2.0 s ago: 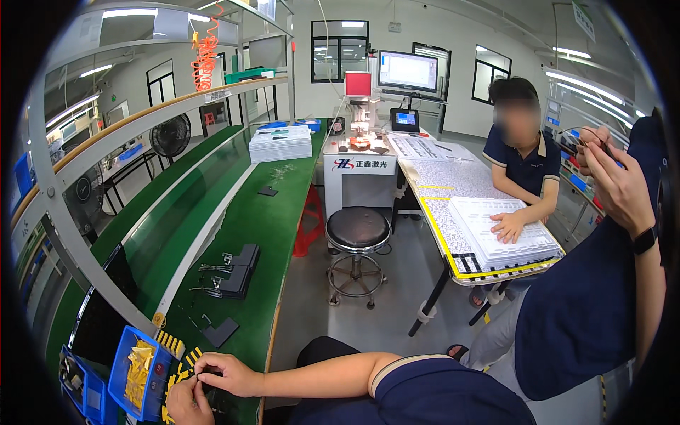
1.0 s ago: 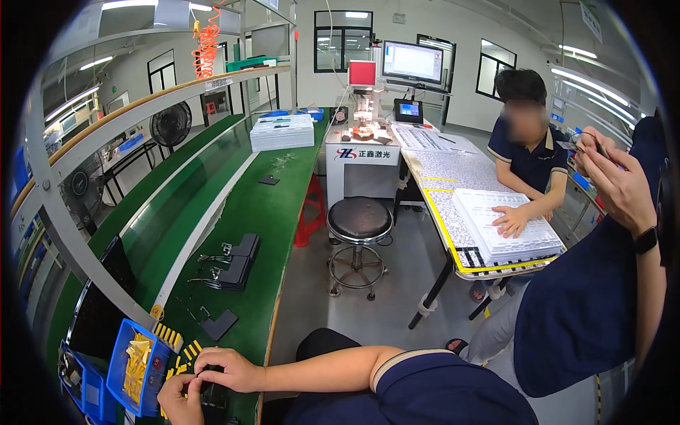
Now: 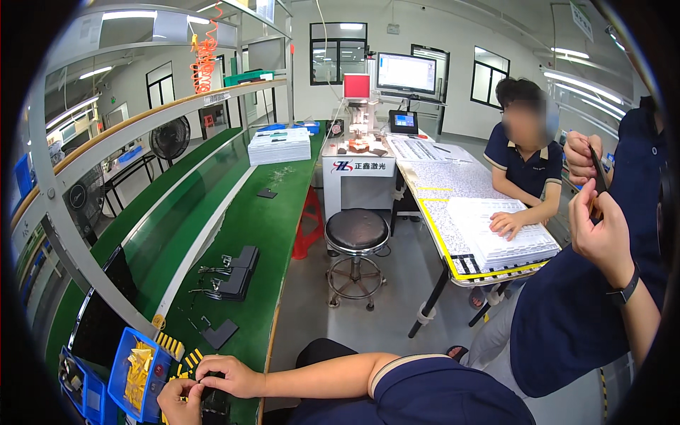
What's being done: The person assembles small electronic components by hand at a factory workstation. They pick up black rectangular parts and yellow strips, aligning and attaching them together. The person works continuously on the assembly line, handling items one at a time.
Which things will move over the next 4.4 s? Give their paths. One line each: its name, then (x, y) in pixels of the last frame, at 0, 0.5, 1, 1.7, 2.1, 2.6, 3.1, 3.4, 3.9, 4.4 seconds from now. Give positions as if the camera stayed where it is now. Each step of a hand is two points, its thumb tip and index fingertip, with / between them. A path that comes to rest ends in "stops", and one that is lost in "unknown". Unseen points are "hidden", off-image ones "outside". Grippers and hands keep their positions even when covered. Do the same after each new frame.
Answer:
left hand: (197, 388)/(191, 388) (200, 388)/(191, 388) (199, 389)/(192, 390) (200, 390)/(192, 390) (199, 389)/(192, 389) (210, 385)/(201, 380) (209, 384)/(202, 374) (207, 385)/(200, 376) (205, 385)/(201, 383) (199, 382)/(195, 377)

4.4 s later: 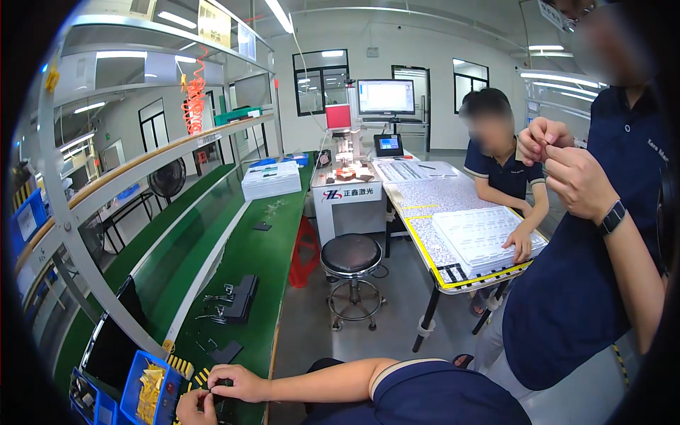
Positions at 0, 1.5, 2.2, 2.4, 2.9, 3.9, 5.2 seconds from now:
black L-shaped part with cable: (220, 386) (219, 381) (185, 381) (165, 398) (156, 423) stops
left hand: (208, 395)/(204, 391) (208, 400)/(206, 395) (186, 391)/(184, 391) (174, 402)/(172, 400) (165, 421)/(166, 423) outside outside
right hand: (215, 390)/(215, 386) (216, 392)/(214, 388) (193, 381)/(191, 378) (175, 389)/(174, 386) (161, 407)/(160, 406) (179, 419)/(167, 417) (174, 414)/(169, 410)

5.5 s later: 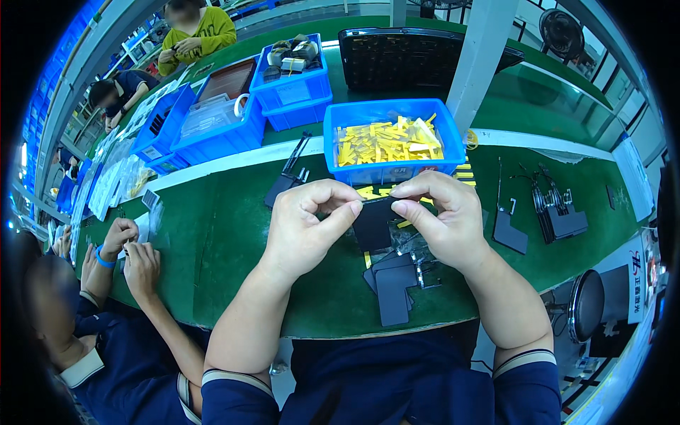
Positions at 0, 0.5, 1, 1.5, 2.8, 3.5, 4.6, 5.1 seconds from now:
black L-shaped part with cable: (373, 223) (374, 229) (378, 225) (380, 227) hidden (221, 197) stops
black L-shaped part with cable: (279, 191) (279, 191) (279, 191) (279, 191) (279, 191) (366, 217) (373, 227) (375, 228)
left hand: (355, 204)/(356, 203) (366, 216)/(363, 207) (361, 205)/(357, 203) (365, 205)/(361, 196) (286, 184)/(252, 168) (374, 220)/(368, 205) (379, 232)/(373, 215) (377, 228)/(372, 213)
right hand: (398, 207)/(399, 197) (394, 211)/(396, 206) (398, 205)/(401, 203) (397, 205)/(400, 202) (390, 210)/(389, 199) (397, 208)/(396, 196) (390, 216)/(389, 213) (396, 216)/(393, 206)

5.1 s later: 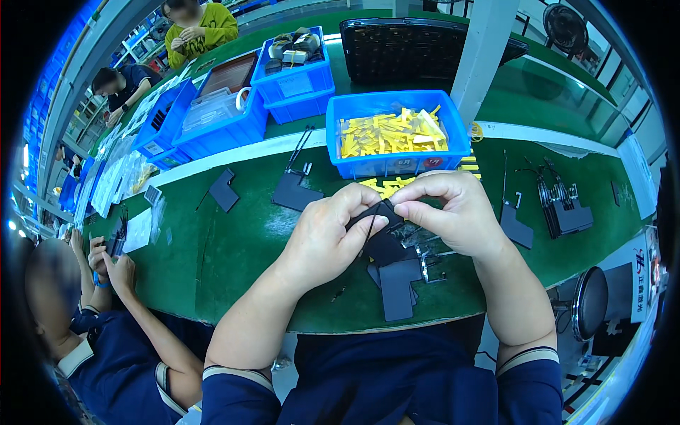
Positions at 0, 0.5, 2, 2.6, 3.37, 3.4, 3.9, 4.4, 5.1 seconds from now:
black L-shaped part with cable: (378, 221) (384, 219) (366, 212) (372, 212) (383, 216) (383, 216) (383, 219) stops
left hand: (381, 221)/(375, 206) (380, 224)/(380, 209) (372, 209)/(367, 183) (374, 212)/(363, 202) (373, 209)/(370, 199) (370, 209)/(367, 200) (362, 209)/(362, 201) (366, 213)/(366, 210) (370, 215)/(370, 210)
right hand: (399, 209)/(396, 198) (402, 212)/(404, 205) (390, 212)/(392, 197) (385, 199)/(381, 194) stops

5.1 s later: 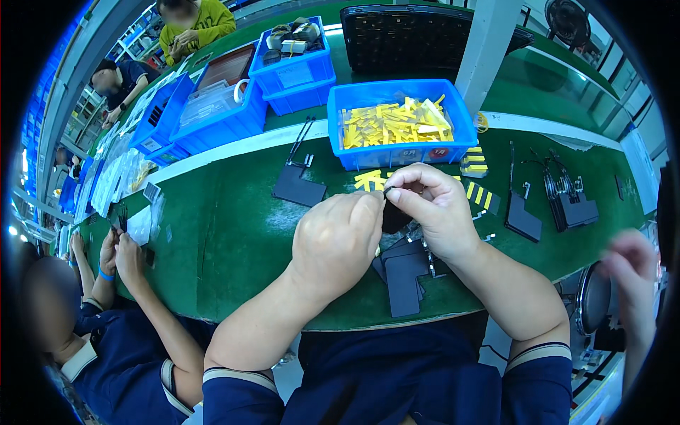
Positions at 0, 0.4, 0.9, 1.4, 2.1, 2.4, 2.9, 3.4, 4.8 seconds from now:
black L-shaped part with cable: (393, 215) (388, 215) (389, 213) (382, 222) (372, 215) (377, 221) (383, 221) (387, 217) (381, 218)
left hand: (376, 207)/(377, 202) (373, 204)/(368, 195) (372, 192)/(368, 192) (376, 194)/(368, 189) (356, 191)/(357, 188) (371, 199)/(368, 197) (378, 204)/(376, 195) (370, 205)/(365, 203) (373, 207)/(368, 200)
right hand: (391, 193)/(387, 185) (392, 197)/(388, 187) (400, 191)/(398, 175) (401, 202)/(398, 189) (401, 196)/(399, 186) (399, 204)/(399, 197) (393, 209)/(393, 202) (399, 201)/(401, 193) (398, 203)/(400, 197)

